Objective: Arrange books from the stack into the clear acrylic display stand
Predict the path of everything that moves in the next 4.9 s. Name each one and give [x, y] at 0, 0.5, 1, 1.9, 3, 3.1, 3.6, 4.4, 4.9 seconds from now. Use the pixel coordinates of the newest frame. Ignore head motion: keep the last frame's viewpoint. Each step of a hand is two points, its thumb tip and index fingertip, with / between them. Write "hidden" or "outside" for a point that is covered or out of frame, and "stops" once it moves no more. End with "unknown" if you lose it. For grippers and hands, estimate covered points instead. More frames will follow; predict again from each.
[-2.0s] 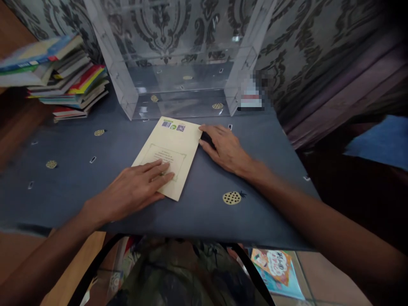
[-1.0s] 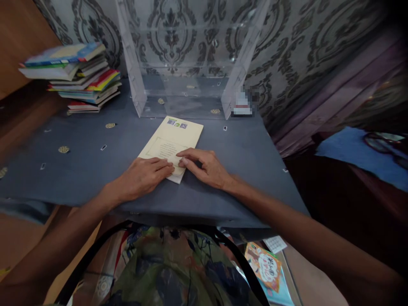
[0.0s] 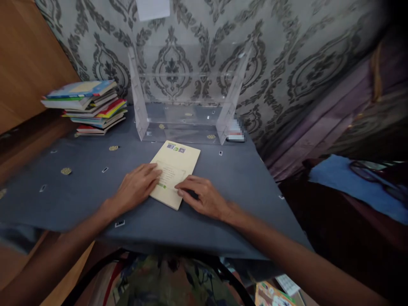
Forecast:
cream and green book: [171, 173] [175, 175] [189, 179] [187, 166] [157, 171] [160, 172] [161, 168] [163, 169] [159, 170]
left hand: [157, 179]/[161, 173] [158, 174]/[161, 171] [182, 198]/[184, 194] [183, 169]/[187, 170] [168, 146]/[167, 150] [177, 158]/[175, 158] [184, 180]/[183, 174] [184, 176]/[181, 177] [183, 181]/[180, 179]
right hand: [180, 190]/[174, 191] [193, 172]/[187, 167] [194, 167]/[185, 161] [190, 151]/[183, 163] [201, 152]/[200, 152] [202, 153]/[199, 152] [196, 159]/[188, 159] [198, 158]/[190, 161] [187, 176]/[187, 178]

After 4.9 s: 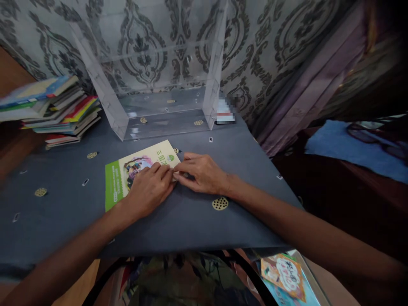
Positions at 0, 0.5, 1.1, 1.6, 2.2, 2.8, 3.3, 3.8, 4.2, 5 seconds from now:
cream and green book: [143, 173] [142, 173] [147, 172] [146, 171] [144, 171] [147, 173] [163, 172] stops
left hand: [172, 180]/[170, 178] [145, 175]/[146, 161] [141, 215]/[153, 188] [138, 208]/[150, 198] [142, 208]/[146, 200] [138, 164]/[142, 157] [139, 159]/[141, 160] [138, 157]/[141, 154] [137, 157]/[142, 153] [147, 154]/[154, 148]
right hand: [175, 174]/[176, 176] [179, 164]/[181, 167] [178, 150]/[172, 152] [168, 178]/[156, 179] [155, 215]/[145, 218] [172, 169]/[166, 163] [173, 155]/[167, 152] [145, 157]/[132, 147] [144, 155]/[134, 147] [177, 138]/[168, 126]

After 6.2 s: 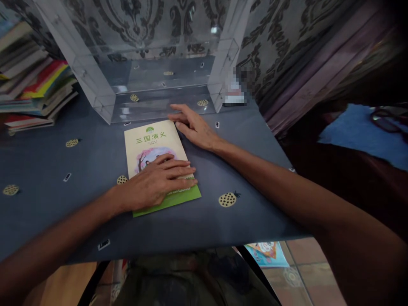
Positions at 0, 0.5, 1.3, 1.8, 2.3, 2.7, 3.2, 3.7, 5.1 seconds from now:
left hand: [174, 181]/[197, 184] [176, 187]/[199, 191] [173, 184]/[186, 193] [170, 176]/[183, 188] [169, 175]/[183, 186] [185, 192]/[197, 179] [166, 147]/[169, 126] [153, 161]/[147, 137] [152, 161]/[144, 139]
right hand: [175, 124]/[167, 106] [172, 132]/[164, 116] [204, 214]/[184, 193] [145, 248]/[123, 234] [189, 227]/[165, 206] [198, 223]/[174, 203] [200, 223]/[173, 208] [198, 227]/[177, 213] [170, 145]/[164, 131]

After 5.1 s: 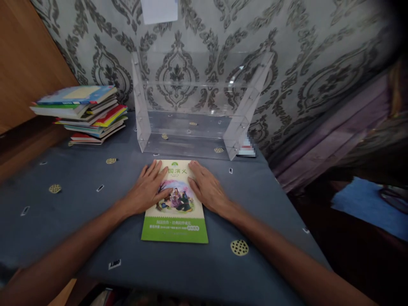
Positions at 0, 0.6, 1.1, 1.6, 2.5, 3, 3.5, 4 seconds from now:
cream and green book: [175, 197] [175, 198] [174, 200] [172, 188] [185, 179] [183, 179] [183, 177] [185, 176]
left hand: [172, 189]/[168, 169] [167, 181]/[167, 165] [162, 170]/[164, 168] [149, 151]/[156, 153] [176, 176]/[170, 168] [181, 183]/[177, 174] [184, 181]/[180, 174] [185, 176]/[180, 169]
right hand: [190, 180]/[186, 166] [188, 192]/[186, 175] [186, 193]/[186, 173] [190, 180]/[181, 176] [206, 189]/[200, 172] [207, 191]/[202, 177] [208, 184]/[204, 178] [208, 186]/[205, 176]

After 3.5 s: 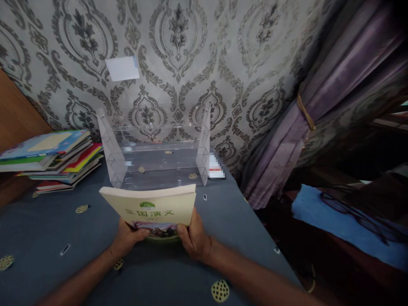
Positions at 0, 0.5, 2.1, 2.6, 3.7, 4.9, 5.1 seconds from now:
cream and green book: [153, 219] [157, 215] [178, 169] [185, 102] [185, 76] [186, 85] [185, 85]
left hand: [152, 225]/[152, 213] [154, 219]/[151, 209] [156, 177]/[158, 175] [157, 118]/[157, 116] unknown

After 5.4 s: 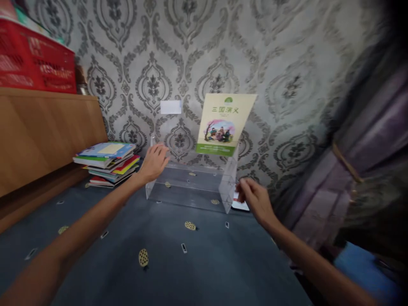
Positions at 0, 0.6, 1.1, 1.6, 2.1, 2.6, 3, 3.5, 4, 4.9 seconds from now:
light blue book: [107, 150] [105, 150] [104, 154] [107, 190] [119, 218] [127, 254] [167, 258] [183, 254] stops
left hand: [168, 157]/[169, 151] [128, 160]/[128, 151] [112, 164]/[117, 158] [102, 223]/[115, 205] [104, 209]/[101, 200] [118, 231]/[123, 215] [163, 231]/[168, 215] [170, 214]/[172, 211] [169, 214]/[172, 212] [157, 210]/[164, 203]
right hand: [238, 179]/[237, 190] [214, 218]/[211, 224] [215, 220]/[211, 226] [214, 221]/[212, 227] [215, 223]/[211, 228] [212, 223]/[211, 230] [213, 226]/[210, 232] [212, 228]/[210, 234] [212, 228]/[210, 236] [173, 228]/[167, 220]

